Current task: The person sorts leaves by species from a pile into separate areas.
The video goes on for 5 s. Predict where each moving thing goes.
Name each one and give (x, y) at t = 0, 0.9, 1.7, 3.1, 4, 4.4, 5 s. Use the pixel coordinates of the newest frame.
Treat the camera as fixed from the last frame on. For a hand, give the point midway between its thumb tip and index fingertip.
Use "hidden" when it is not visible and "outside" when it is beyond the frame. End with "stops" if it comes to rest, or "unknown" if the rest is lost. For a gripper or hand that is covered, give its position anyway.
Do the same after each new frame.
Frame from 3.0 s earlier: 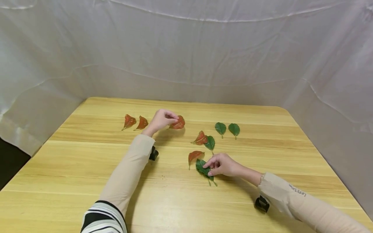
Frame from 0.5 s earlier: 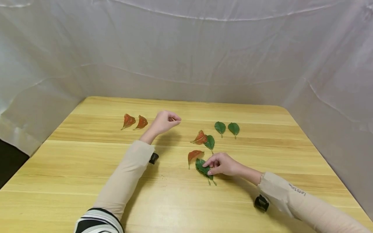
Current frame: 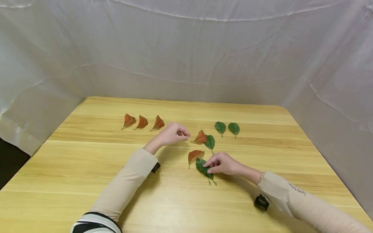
green leaf: (204, 168) (204, 168) (205, 170) (235, 139) (247, 128) stops
left hand: (190, 138) (197, 155) (196, 160) stops
right hand: (207, 169) (206, 170) (208, 172) (239, 140) (251, 128) stops

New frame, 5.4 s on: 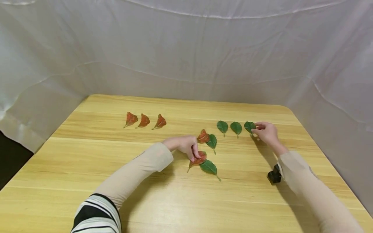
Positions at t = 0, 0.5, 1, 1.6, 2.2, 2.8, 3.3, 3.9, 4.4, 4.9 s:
left hand: (197, 160) (197, 160) (197, 160) (198, 160) (197, 159) (198, 158) (200, 151) (204, 142) (205, 134) (206, 136)
right hand: (254, 127) (243, 132) (226, 145) (213, 162) (210, 168) stops

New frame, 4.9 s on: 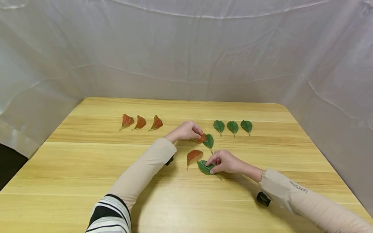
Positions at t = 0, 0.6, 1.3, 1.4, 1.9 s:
red leaf: (201, 138) (200, 137) (190, 130) (188, 129) (176, 127)
left hand: (203, 136) (201, 134) (191, 128) (189, 127) (177, 125)

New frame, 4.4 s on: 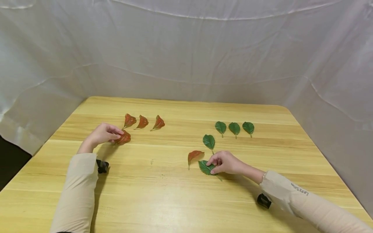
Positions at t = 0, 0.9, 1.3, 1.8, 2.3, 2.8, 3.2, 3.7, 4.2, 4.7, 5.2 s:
green leaf: (207, 168) (207, 167) (208, 167) (208, 168) (208, 168) (208, 168) (209, 167) (211, 167) (214, 165) (223, 158) (228, 150)
left hand: (122, 136) (136, 123) (153, 127) (172, 134) (185, 142) (192, 151) (197, 154) (197, 157) stops
right hand: (210, 170) (210, 170) (210, 170) (210, 170) (210, 171) (211, 171) (211, 169) (212, 169) (215, 167) (224, 157) (230, 150)

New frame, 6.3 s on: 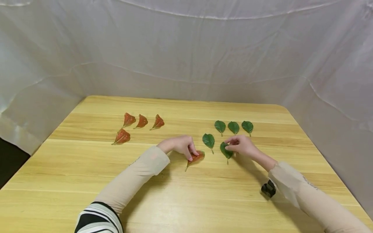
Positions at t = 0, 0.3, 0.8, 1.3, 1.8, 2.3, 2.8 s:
left hand: (196, 158) (196, 159) (196, 158) (196, 157) (198, 154) (199, 157) (194, 149)
right hand: (226, 146) (222, 142) (215, 138) (212, 140) stops

